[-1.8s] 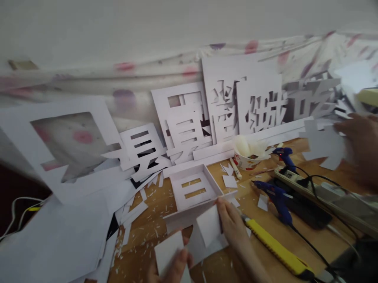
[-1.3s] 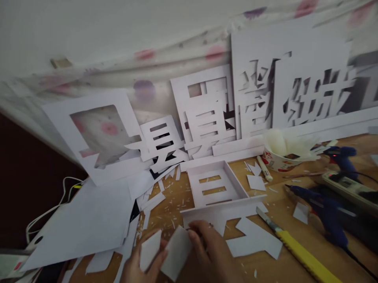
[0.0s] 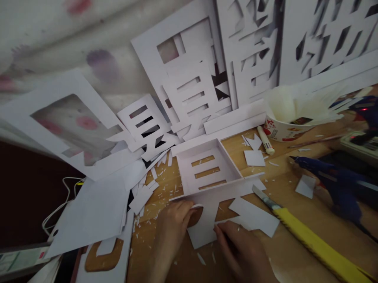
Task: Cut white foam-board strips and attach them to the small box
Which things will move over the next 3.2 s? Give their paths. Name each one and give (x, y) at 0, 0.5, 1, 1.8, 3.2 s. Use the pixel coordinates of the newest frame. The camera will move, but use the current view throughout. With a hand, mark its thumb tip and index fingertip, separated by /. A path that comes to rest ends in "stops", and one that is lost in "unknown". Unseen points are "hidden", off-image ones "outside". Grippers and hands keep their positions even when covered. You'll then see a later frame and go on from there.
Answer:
white foam-board strip: (196, 206) (195, 205) (195, 203) (185, 207) (187, 207)
left hand: (191, 210)/(195, 209) (191, 208)/(195, 208) (193, 207)/(197, 210) (172, 213)/(177, 204) (174, 212)/(177, 205)
right hand: (220, 231)/(215, 238) (217, 226)/(212, 227) (203, 210)/(198, 202) (202, 204)/(196, 199) (203, 204)/(197, 196)

